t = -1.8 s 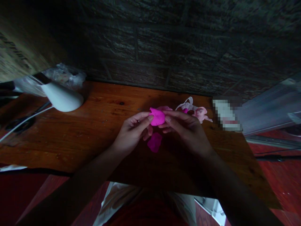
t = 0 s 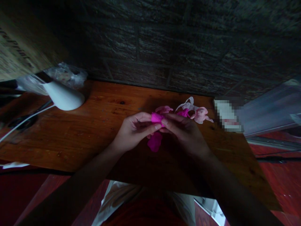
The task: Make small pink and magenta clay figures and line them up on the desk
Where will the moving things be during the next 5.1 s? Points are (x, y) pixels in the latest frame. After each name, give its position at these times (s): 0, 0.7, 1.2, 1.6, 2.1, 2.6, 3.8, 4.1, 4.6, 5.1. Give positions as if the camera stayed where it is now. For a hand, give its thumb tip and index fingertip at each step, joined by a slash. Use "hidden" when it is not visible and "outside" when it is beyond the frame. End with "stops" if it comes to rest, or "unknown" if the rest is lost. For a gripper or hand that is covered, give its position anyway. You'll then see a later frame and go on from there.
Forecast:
magenta cup-shaped clay piece: (157, 119) (155, 121) (155, 118) (156, 120) (157, 117) (157, 119) (158, 120) (157, 124) (157, 132) (156, 127)
left hand: (164, 127)/(159, 124) (164, 132)/(158, 125) (164, 131)/(159, 123) (164, 129)/(162, 124) (156, 118)/(156, 128) (154, 117)/(154, 127) (157, 117)/(157, 124) (160, 121)/(159, 131) (159, 121)/(160, 133) (156, 122)/(155, 134)
right hand: (159, 122)/(156, 114) (159, 124)/(155, 119) (161, 121)/(159, 114) (165, 118)/(161, 112) (164, 117)/(155, 117) (161, 119)/(151, 124) (164, 116)/(154, 120) (159, 122)/(150, 123) (157, 124)/(151, 126) (152, 137)/(149, 123)

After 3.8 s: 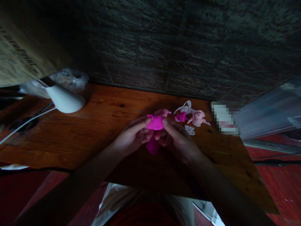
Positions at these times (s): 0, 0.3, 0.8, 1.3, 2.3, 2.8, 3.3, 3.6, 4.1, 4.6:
magenta cup-shaped clay piece: (155, 123) (155, 127) (154, 134) (153, 130) (154, 132) (158, 131) (160, 128) (160, 132) (159, 138) (159, 138)
left hand: (154, 120)/(154, 126) (157, 123)/(156, 134) (157, 124)/(157, 135) (154, 125)/(153, 137) (157, 126)/(162, 130) (156, 127)/(160, 131) (156, 122)/(158, 123) (160, 136)/(159, 130) (158, 144)/(156, 146) (159, 141)/(160, 137)
right hand: (161, 119)/(152, 122) (156, 124)/(148, 125) (154, 126)/(149, 129) (149, 139)/(147, 126) (154, 132)/(150, 125) (155, 139)/(153, 125) (158, 134)/(153, 123) (160, 139)/(156, 128) (160, 145)/(157, 140) (161, 143)/(156, 143)

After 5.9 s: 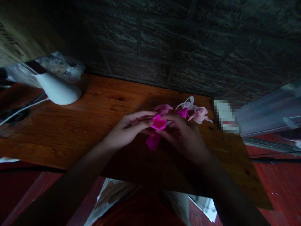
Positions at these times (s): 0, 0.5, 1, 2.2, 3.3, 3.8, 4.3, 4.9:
left hand: (157, 123)/(162, 115) (161, 138)/(163, 119) (157, 133)/(161, 126) (161, 128)/(160, 124) (161, 132)/(160, 127) (162, 129)/(162, 125) (158, 124)/(160, 128) (160, 122)/(156, 131)
right hand: (157, 132)/(157, 119) (159, 135)/(159, 117) (162, 132)/(159, 115) (161, 121)/(155, 119) (162, 120)/(156, 118) (161, 121)/(153, 119) (159, 121)/(155, 119) (164, 120)/(158, 119)

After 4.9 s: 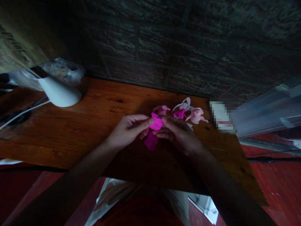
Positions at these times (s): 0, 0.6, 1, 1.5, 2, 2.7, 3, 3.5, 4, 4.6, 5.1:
magenta cup-shaped clay piece: (156, 122) (154, 122) (155, 121) (155, 122) (157, 119) (154, 127) (151, 125) (156, 123) (158, 124) (159, 126) (159, 123)
left hand: (157, 122)/(153, 131) (158, 123)/(156, 127) (160, 121)/(154, 130) (158, 120)/(155, 124) (148, 116)/(148, 112) (155, 128)/(157, 125) (150, 123)/(152, 123) (154, 126)/(160, 119) (158, 127)/(161, 123) (158, 129)/(158, 123) (160, 128)/(162, 128)
right hand: (161, 120)/(156, 120) (155, 128)/(154, 117) (154, 129)/(155, 118) (157, 126)/(155, 117) (164, 119)/(159, 114) (158, 120)/(152, 121) (154, 124)/(151, 118) (157, 124)/(152, 121) (159, 125)/(154, 125) (159, 126)/(154, 122) (160, 122)/(156, 122)

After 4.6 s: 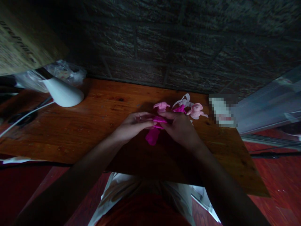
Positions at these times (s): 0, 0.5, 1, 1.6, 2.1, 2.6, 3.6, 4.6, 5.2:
magenta cup-shaped clay piece: (159, 122) (159, 119) (160, 119) (147, 122) (141, 123) (147, 126) (140, 131) stops
flat magenta clay piece: (152, 136) (152, 136) (152, 136) (152, 136) (152, 136) (153, 142) (143, 146) (143, 146) (140, 150)
left hand: (158, 124)/(158, 119) (160, 123)/(162, 124) (161, 122)/(163, 116) (142, 118)/(148, 115) (145, 133)/(148, 116) (144, 134)/(147, 117) (142, 151)/(144, 155) (139, 148)/(142, 150) (138, 147)/(135, 145)
right hand: (159, 122)/(154, 118) (160, 118)/(156, 119) (160, 119)/(154, 115) (154, 130)/(149, 130) (149, 124)/(146, 119) (154, 142)/(155, 138) (142, 156)/(145, 159) (144, 141)/(142, 143) (140, 150)/(139, 145)

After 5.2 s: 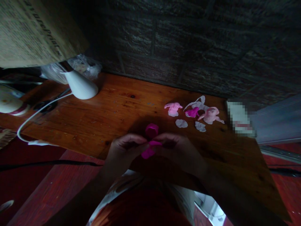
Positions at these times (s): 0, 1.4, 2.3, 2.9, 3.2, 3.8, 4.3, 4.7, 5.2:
flat magenta clay piece: (150, 149) (155, 150) (151, 144) (149, 144) (147, 144) (147, 144) (147, 140) (147, 139) (151, 140)
left hand: (148, 145)/(145, 143) (152, 148)/(149, 139) (149, 147)/(149, 145) (148, 143)/(147, 146) (150, 144)/(147, 148) (147, 138)/(146, 148) (146, 141)/(146, 137) (146, 140)/(142, 136) (148, 142)/(147, 139)
right hand: (150, 149)/(149, 144) (147, 157)/(147, 149) (148, 150)/(147, 148) (148, 149)/(148, 146) (147, 149)/(147, 140) (151, 152)/(145, 152) (147, 151)/(144, 146) (150, 147)/(148, 138) (151, 145)/(148, 138)

